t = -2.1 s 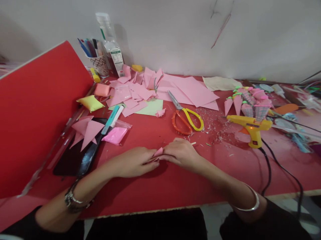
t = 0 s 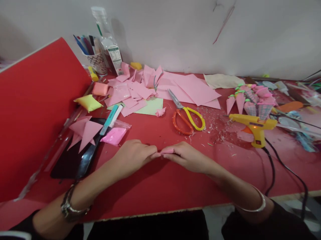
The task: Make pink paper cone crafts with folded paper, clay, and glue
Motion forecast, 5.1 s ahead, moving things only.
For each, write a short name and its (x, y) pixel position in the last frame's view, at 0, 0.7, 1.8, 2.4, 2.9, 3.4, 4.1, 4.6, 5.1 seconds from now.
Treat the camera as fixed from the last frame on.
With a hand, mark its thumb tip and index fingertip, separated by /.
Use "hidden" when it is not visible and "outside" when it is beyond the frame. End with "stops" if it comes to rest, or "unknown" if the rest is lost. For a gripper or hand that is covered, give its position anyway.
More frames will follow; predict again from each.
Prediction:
curled pink paper triangles: (166, 152) (167, 151) (164, 155) (161, 151) (159, 147) (133, 124) (149, 147) (151, 140) (148, 137)
thin wooden skewer: (175, 153) (176, 153) hidden (192, 149) (189, 146) (186, 113) (166, 104) stops
left hand: (163, 154)/(147, 160) (161, 153)/(153, 160) (163, 155)/(151, 159) (162, 147)/(149, 163) (160, 146)/(149, 162) (128, 129)/(123, 140) (135, 139)/(143, 138) (151, 144)/(148, 132) (144, 141)/(147, 132)
right hand: (162, 155)/(159, 161) (162, 155)/(165, 164) (162, 157)/(165, 163) (166, 151)/(165, 147) (167, 148)/(162, 142) (177, 113)/(173, 115) (149, 147)/(146, 140) (151, 145)/(153, 140) (153, 141)/(154, 137)

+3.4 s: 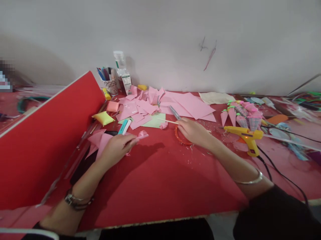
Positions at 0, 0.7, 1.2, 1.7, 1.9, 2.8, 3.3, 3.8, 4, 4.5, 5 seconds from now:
curled pink paper triangles: (142, 135) (156, 155) (158, 148) (155, 146) (155, 146) (156, 146) (157, 144) (153, 141) (157, 144) stops
thin wooden skewer: (186, 125) (169, 118) stops
left hand: (139, 139)/(133, 149) (144, 148)/(150, 147) (157, 153)/(155, 142) (152, 150)/(154, 142) (151, 149)/(154, 141) (150, 150)/(154, 141) (146, 148)/(152, 139) stops
right hand: (179, 126)/(175, 127) (156, 155)/(153, 149) (157, 154)/(159, 149) (159, 149)/(160, 146) (160, 149)/(161, 146) (163, 147)/(162, 144) (168, 143)/(166, 140) (168, 143)/(167, 141) (168, 141)/(167, 140) (161, 150)/(162, 140) (160, 151)/(160, 141)

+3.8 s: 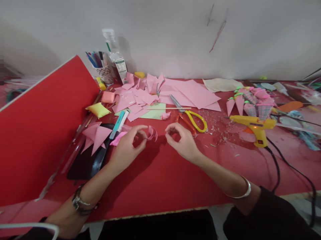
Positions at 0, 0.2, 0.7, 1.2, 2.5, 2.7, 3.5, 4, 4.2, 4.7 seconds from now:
curled pink paper triangles: (152, 134) (156, 137) (155, 135) (155, 135) (156, 144) (159, 144) (163, 138) (159, 141) (161, 142) (161, 142)
left hand: (143, 139)/(147, 129) (144, 140)/(149, 130) (144, 140)/(148, 130) (144, 139)/(148, 130) (146, 143)/(151, 143) (145, 143)/(150, 141) (141, 137)/(145, 133) (146, 142)/(151, 139) (144, 141)/(150, 137) (141, 139)/(146, 132)
right hand: (168, 135)/(167, 133) (168, 134)/(167, 132) (161, 144)/(162, 133) (160, 144)/(160, 133) (163, 144)/(161, 141) (164, 141)/(165, 142) (168, 136)/(169, 137) (167, 138)/(164, 134) (172, 125)/(169, 124) (167, 116)/(165, 116)

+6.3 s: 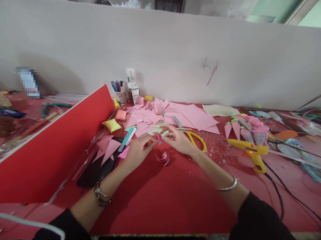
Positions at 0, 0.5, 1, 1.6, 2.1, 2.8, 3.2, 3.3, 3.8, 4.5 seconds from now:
left hand: (156, 143)/(157, 145) (153, 146)/(155, 147) (157, 145)/(155, 149) (159, 147)/(158, 150) (151, 141)/(150, 144) (154, 141)/(154, 135) (155, 142)/(153, 135) (154, 142)/(152, 136) (153, 142)/(153, 139) (152, 144)/(154, 136)
right hand: (162, 138)/(158, 128) (162, 140)/(158, 133) (161, 142)/(156, 138) (164, 140)/(162, 140) (170, 133)/(169, 134) (163, 138)/(162, 142) (164, 137)/(164, 140) (164, 136)/(165, 138) (164, 137)/(165, 136) (161, 140)/(161, 141)

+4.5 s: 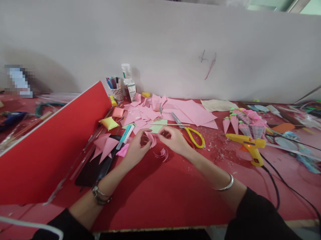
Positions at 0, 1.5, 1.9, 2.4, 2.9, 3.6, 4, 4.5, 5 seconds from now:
small pink paper curl: (152, 139) (160, 133) (172, 138) (172, 146) stops
yellow hot glue gun: (250, 145) (250, 145) (250, 145) (250, 145) (250, 145) (253, 135) (254, 131) (191, 141) (186, 144)
left hand: (150, 140)/(151, 133) (154, 143)/(154, 141) (160, 154)/(163, 156) (157, 153)/(160, 156) (158, 151)/(159, 155) (160, 151)/(160, 154) (161, 151)/(160, 150) (160, 154)/(160, 156) (159, 155)/(160, 157)
right hand: (159, 136)/(159, 138) (164, 135)/(159, 137) (179, 137)/(176, 141) (177, 143)/(173, 145) (186, 136)/(182, 137) unknown

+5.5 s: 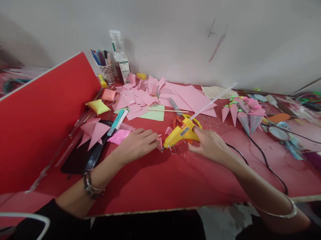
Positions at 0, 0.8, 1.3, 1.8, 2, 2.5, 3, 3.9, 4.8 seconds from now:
yellow hot glue gun: (184, 132) (184, 131) (183, 129) (183, 130) (183, 130) (181, 128) (180, 128) (179, 127) (233, 124)
right hand: (190, 142)/(192, 139) (192, 141)/(192, 138) (190, 138)/(191, 136) (190, 140)/(191, 137) (191, 140)/(191, 138) (189, 139)/(189, 136) (188, 137)/(187, 134) (186, 136)/(185, 131) (231, 132)/(231, 127)

